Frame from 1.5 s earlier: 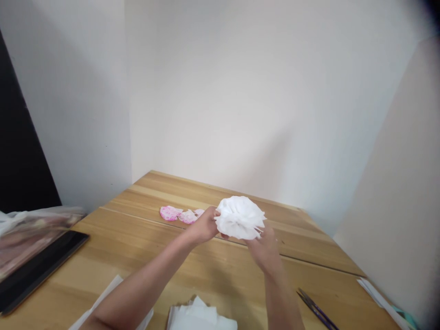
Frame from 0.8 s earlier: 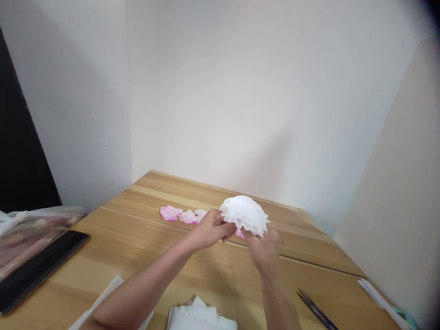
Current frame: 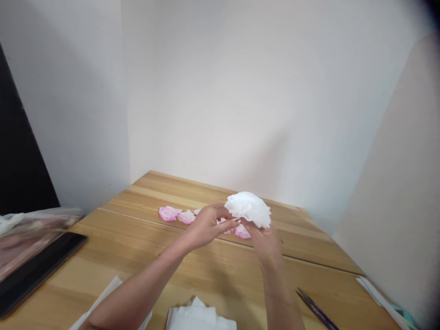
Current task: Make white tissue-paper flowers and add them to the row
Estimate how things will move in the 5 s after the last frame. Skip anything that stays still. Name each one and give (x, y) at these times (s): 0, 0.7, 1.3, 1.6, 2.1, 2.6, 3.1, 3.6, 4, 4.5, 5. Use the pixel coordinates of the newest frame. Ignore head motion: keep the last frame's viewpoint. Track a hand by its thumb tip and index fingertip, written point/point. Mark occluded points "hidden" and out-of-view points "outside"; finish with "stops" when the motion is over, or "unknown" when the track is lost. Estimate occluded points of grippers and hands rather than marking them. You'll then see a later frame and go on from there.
white tissue-paper flower: (248, 209) (240, 215) (240, 222) (239, 218) (246, 223) (256, 227) (249, 232) (244, 224) (240, 220) (238, 219) (240, 213)
left hand: (239, 221)/(234, 227) (241, 230)/(240, 213) (244, 226)/(236, 234) (237, 227)/(239, 221) (229, 226)/(236, 214) (213, 198)/(220, 196) (223, 223)/(236, 212) (233, 227)/(239, 216) (230, 225)/(238, 216) (231, 217)/(224, 227) (227, 214)/(235, 207)
right hand: (239, 215)/(237, 207) (241, 224)/(236, 222) (240, 226)/(236, 223) (241, 224)/(237, 228) (242, 228)/(241, 222) (249, 234)/(244, 226) (248, 232)/(239, 221) (246, 227)/(240, 229) (246, 226)/(239, 217) (244, 224)/(237, 219) (247, 221)/(239, 216)

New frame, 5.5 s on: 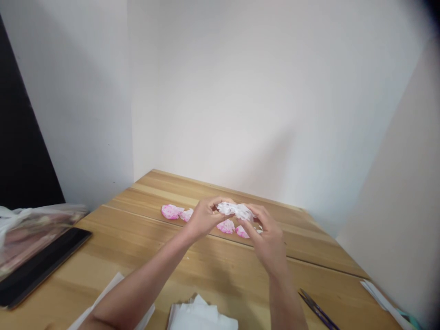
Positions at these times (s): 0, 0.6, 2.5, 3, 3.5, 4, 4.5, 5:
white tissue-paper flower: (236, 211) (240, 216) outside outside (252, 307) (251, 302) (254, 300) (228, 289)
square white tissue sheet: hidden hidden outside outside outside outside (110, 328) outside
right hand: (242, 217)/(240, 209) (240, 223)/(239, 211) outside outside (249, 318)/(250, 303) (245, 313)/(247, 298) (248, 311)/(251, 296) (228, 302)/(229, 294)

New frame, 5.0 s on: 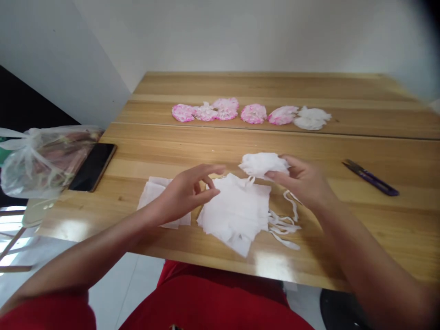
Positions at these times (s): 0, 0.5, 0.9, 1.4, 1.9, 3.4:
white tissue-paper flower: (264, 165) (246, 157) (249, 165) (246, 174) (248, 174) (243, 178)
left hand: (218, 190)/(226, 171) (251, 169)/(251, 165) (252, 181)/(248, 164) (244, 181)/(244, 169) (244, 181)/(245, 168) (240, 180)/(245, 173)
right hand: (264, 173)/(265, 169) (259, 171)/(266, 141) (256, 178)/(259, 168) (256, 180)/(257, 168) (263, 175)/(261, 173) (260, 178)/(250, 177)

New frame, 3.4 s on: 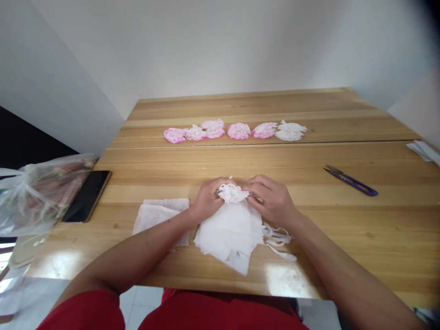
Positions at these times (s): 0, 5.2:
white tissue-paper flower: (233, 193) (234, 178)
left hand: (231, 195)/(235, 188) (229, 189)/(228, 182)

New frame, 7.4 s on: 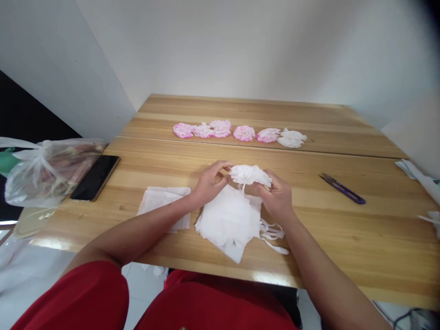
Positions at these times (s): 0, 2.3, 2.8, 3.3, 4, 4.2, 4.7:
white tissue-paper flower: (250, 175) (254, 196) (247, 195) (246, 197) stops
black smartphone: (96, 177) (96, 177) (96, 177) (104, 176) (119, 175) stops
right hand: (252, 181)/(253, 184) (247, 191)/(239, 192) (248, 192)/(238, 193) stops

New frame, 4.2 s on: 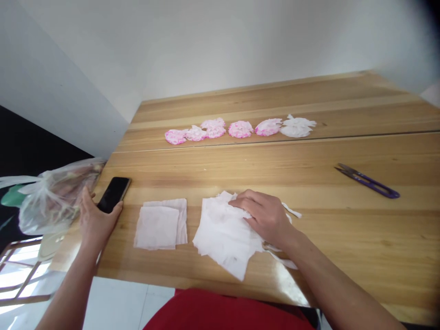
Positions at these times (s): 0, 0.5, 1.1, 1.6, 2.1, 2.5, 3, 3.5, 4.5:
white tissue-paper flower: (239, 209) (238, 210) (238, 209) (238, 207) (238, 208) (238, 209) (239, 208) (239, 208) (235, 198)
left hand: (124, 200)/(84, 187) (123, 201)/(87, 188) (124, 197)/(117, 191) (191, 194)/(193, 182) (200, 202)/(203, 190) (197, 202)/(200, 190) (194, 200)/(197, 188) (181, 197)/(183, 184) (160, 195)/(161, 177)
right hand: (244, 204)/(231, 206) (245, 205)/(230, 206) (244, 205)/(230, 206) (242, 203)/(231, 204) (242, 203)/(230, 204) (243, 204)/(231, 205) (245, 204)/(232, 205) (247, 204)/(232, 205) (247, 198)/(239, 200)

